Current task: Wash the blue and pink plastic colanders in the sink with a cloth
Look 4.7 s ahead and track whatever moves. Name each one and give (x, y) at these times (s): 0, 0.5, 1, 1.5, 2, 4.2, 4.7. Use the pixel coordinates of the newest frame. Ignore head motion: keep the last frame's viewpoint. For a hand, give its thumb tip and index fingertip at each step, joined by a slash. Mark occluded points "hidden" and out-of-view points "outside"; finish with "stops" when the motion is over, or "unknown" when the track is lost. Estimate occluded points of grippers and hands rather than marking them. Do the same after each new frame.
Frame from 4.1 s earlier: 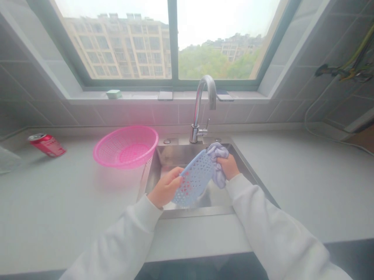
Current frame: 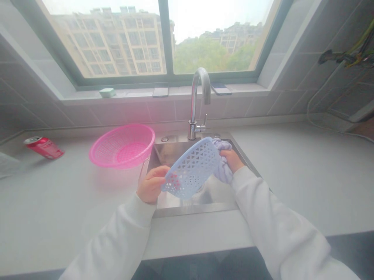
blue plastic colander: (192, 168) (192, 172) (189, 178) (180, 183) (179, 170) (192, 181) (188, 178)
light purple cloth: (223, 159) (221, 159) (215, 161) (191, 171) (187, 176) (220, 160) (206, 161)
left hand: (170, 179)/(177, 177) (173, 169)/(180, 166) (181, 175)/(182, 159) (185, 179)/(190, 169) (190, 182)/(193, 169) (184, 173)/(185, 178) (182, 175)/(184, 180)
right hand: (218, 153)/(217, 150) (218, 155)/(216, 151) (212, 157)/(209, 154) (189, 177)/(191, 176) (186, 185)/(188, 184) (218, 155)/(216, 151) (201, 161)/(201, 161)

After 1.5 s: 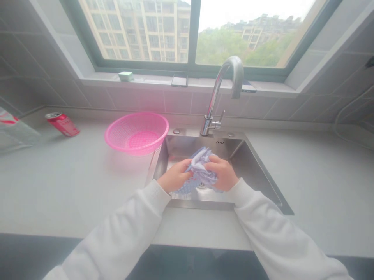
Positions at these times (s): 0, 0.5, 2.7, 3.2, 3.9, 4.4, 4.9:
blue plastic colander: (191, 177) (192, 165) (204, 177) (200, 174) (203, 173) (207, 158) (206, 164)
light purple cloth: (203, 167) (199, 171) (233, 161) (219, 160) (226, 157) (229, 158) (233, 160)
left hand: (197, 174)/(202, 165) (203, 178)/(206, 165) (197, 168)/(196, 173) (195, 170)/(196, 175) (195, 172)/(194, 175) (181, 165)/(186, 154) (188, 183)/(200, 171)
right hand: (201, 173)/(202, 172) (197, 181)/(198, 179) (231, 155)/(230, 151) (214, 158)/(213, 159) (222, 154)/(222, 153) unknown

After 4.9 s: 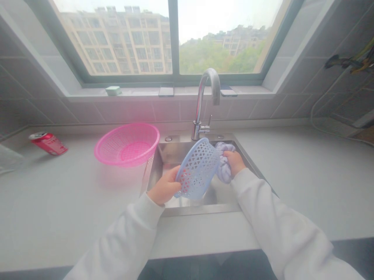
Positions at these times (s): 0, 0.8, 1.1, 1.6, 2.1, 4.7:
blue plastic colander: (198, 169) (197, 177) (190, 172) (202, 171) (198, 173) (197, 176)
light purple cloth: (224, 161) (218, 159) (204, 171) (214, 165) (221, 160) (223, 163)
left hand: (182, 189)/(192, 176) (194, 192)/(197, 187) (193, 188)/(197, 180) (184, 179)/(193, 173) (195, 180)/(194, 179) (191, 174)/(192, 180)
right hand: (222, 155)/(222, 153) (213, 155)/(217, 160) (200, 172)/(201, 170) unknown

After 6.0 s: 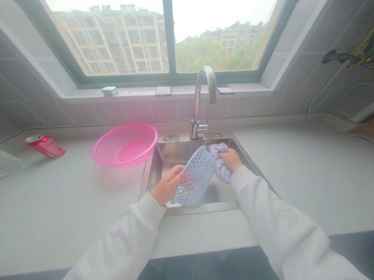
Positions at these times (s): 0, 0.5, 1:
blue plastic colander: (194, 177) (192, 176) (189, 166)
left hand: (187, 173)/(189, 174) (193, 176)/(192, 162) (185, 171)/(184, 163)
right hand: (218, 155)/(217, 153) (215, 155)/(214, 154) (210, 155)/(210, 155)

